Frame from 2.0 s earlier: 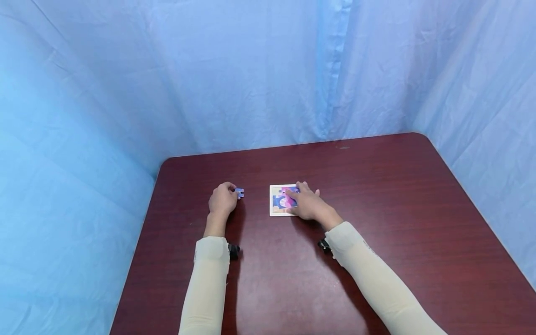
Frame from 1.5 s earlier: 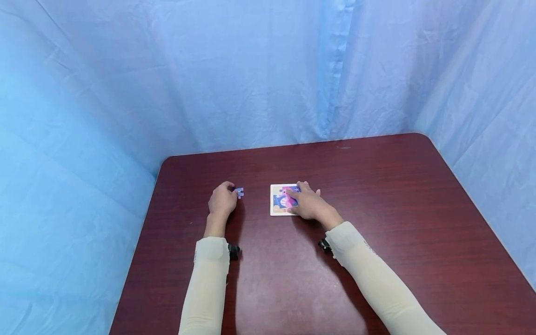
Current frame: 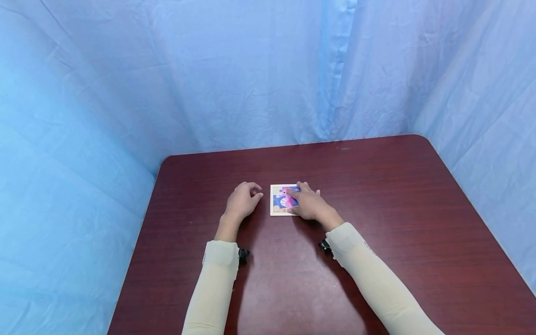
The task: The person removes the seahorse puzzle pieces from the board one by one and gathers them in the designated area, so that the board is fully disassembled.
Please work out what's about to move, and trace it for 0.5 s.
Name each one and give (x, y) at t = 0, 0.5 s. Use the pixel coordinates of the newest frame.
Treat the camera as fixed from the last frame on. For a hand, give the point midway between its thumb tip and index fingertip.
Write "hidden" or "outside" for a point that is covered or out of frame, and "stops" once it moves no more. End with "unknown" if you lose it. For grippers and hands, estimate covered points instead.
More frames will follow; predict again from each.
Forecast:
left hand: (265, 192) (276, 195)

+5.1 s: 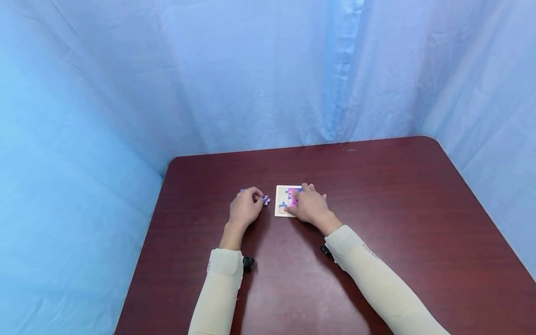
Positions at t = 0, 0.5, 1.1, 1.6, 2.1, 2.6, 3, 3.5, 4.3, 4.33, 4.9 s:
blue and white edge puzzle piece: (265, 200) (253, 205) (244, 203) stops
blue and sandy corner puzzle piece: (282, 209) (282, 209) (282, 209) (282, 209) (282, 209) (282, 209) (283, 210) (283, 210) (261, 216) (259, 215) (247, 217)
left hand: (266, 198) (252, 202) (244, 199) (244, 198) (274, 206) (286, 210) (287, 211) (287, 210) (264, 216) (263, 216) (252, 217)

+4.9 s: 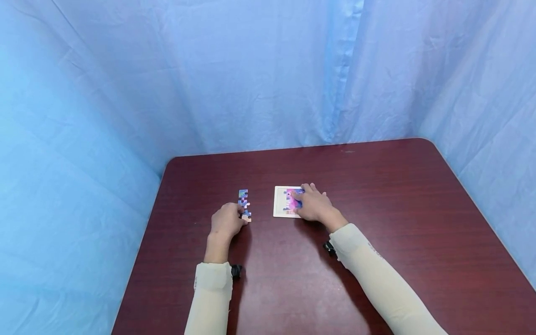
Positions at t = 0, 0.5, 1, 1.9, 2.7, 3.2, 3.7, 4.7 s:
left hand: (251, 216) (249, 218) (247, 215) (247, 210) (282, 205) (289, 198) stops

